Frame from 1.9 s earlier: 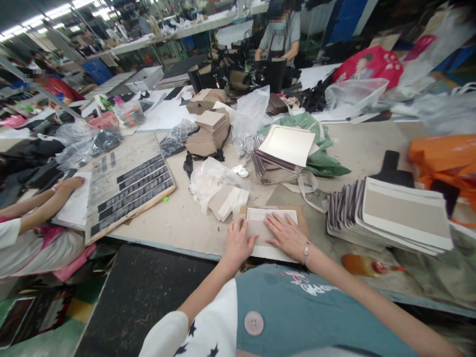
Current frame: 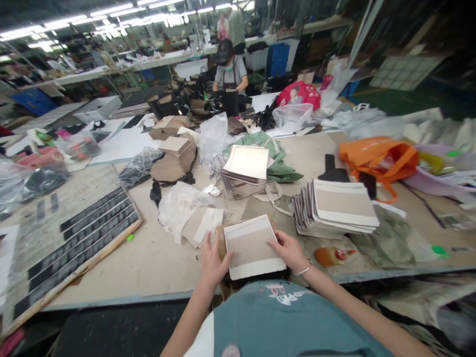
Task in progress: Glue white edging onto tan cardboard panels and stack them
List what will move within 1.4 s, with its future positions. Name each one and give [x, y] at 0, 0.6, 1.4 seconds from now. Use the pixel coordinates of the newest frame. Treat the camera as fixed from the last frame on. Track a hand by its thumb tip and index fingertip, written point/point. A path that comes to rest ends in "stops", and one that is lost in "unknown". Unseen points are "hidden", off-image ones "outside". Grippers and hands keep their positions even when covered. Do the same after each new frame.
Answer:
white-bordered tan panel: [253, 248] [345, 205] [347, 204]
white edging strip: [248, 228] [339, 188] [338, 189]
left hand: [228, 250]/[216, 232] [224, 256]/[221, 244] [215, 279]/[215, 268]
right hand: [270, 240]/[267, 234] [359, 195]/[367, 190] [258, 172]/[266, 174]

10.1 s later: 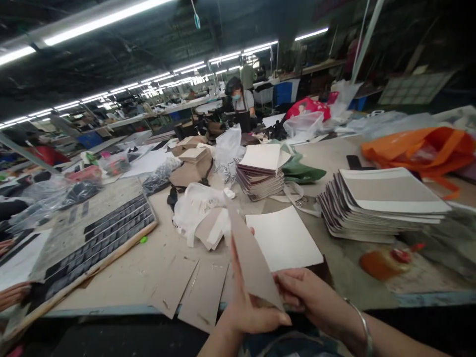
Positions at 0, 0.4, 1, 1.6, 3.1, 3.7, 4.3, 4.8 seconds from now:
tan cardboard sheet: [251, 258] [286, 129] hidden [284, 91] [292, 132] [306, 145] hidden hidden
right hand: [278, 275]/[274, 293] [306, 226]/[309, 243] [323, 233]/[321, 243] [306, 230]/[308, 236] [305, 231]/[308, 238] [304, 230]/[304, 232] [305, 229]/[298, 219] unknown

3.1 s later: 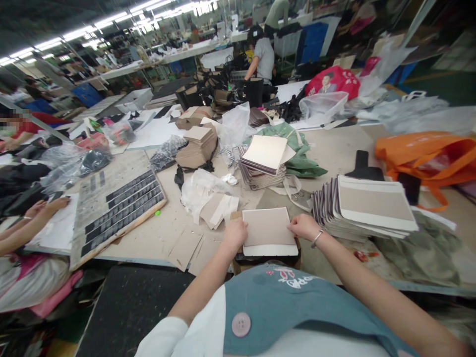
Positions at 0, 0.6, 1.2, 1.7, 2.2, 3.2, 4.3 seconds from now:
amber glue bottle with red nozzle: [357, 256] [357, 256] [357, 256] [357, 256] [357, 256] hidden [262, 228]
right hand: [291, 227]/[292, 233] [291, 226]/[290, 227] [291, 227]/[287, 217] unknown

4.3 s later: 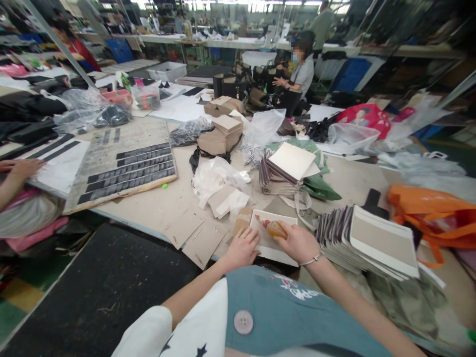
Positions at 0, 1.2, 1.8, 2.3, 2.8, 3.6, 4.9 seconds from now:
amber glue bottle with red nozzle: [277, 230] [328, 244] [336, 264] [341, 278] stops
white edging strip: hidden hidden [229, 202] [210, 191] [281, 234] [277, 219] [277, 218]
left hand: [259, 253]/[261, 237] [244, 227]/[245, 225] [225, 208]/[221, 206] [211, 203]/[208, 201] [269, 236]/[270, 220] [262, 214]/[259, 215] [254, 234]/[252, 227]
right hand: [278, 237]/[278, 223] [330, 250]/[333, 234] unknown

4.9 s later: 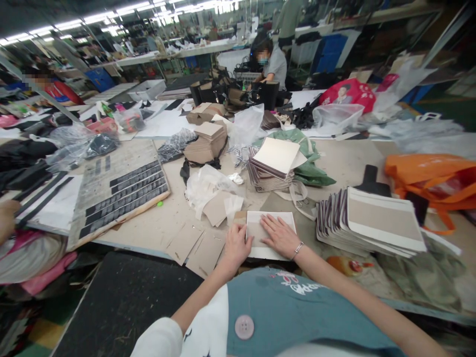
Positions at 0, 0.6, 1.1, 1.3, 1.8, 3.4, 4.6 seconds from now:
white dark-backed panel: [277, 155] [277, 155] [277, 155] [277, 155] [277, 155] [277, 155] [293, 176]
left hand: [251, 237]/[248, 231] [253, 240]/[257, 222] [253, 241]/[257, 222] [253, 240]/[257, 222] [251, 237]/[254, 221] [242, 241]/[241, 239] [217, 268]/[198, 246]
right hand: [263, 240]/[260, 222] [268, 240]/[267, 220] [275, 239]/[280, 221] [275, 238]/[280, 220] [291, 233]/[296, 220] unknown

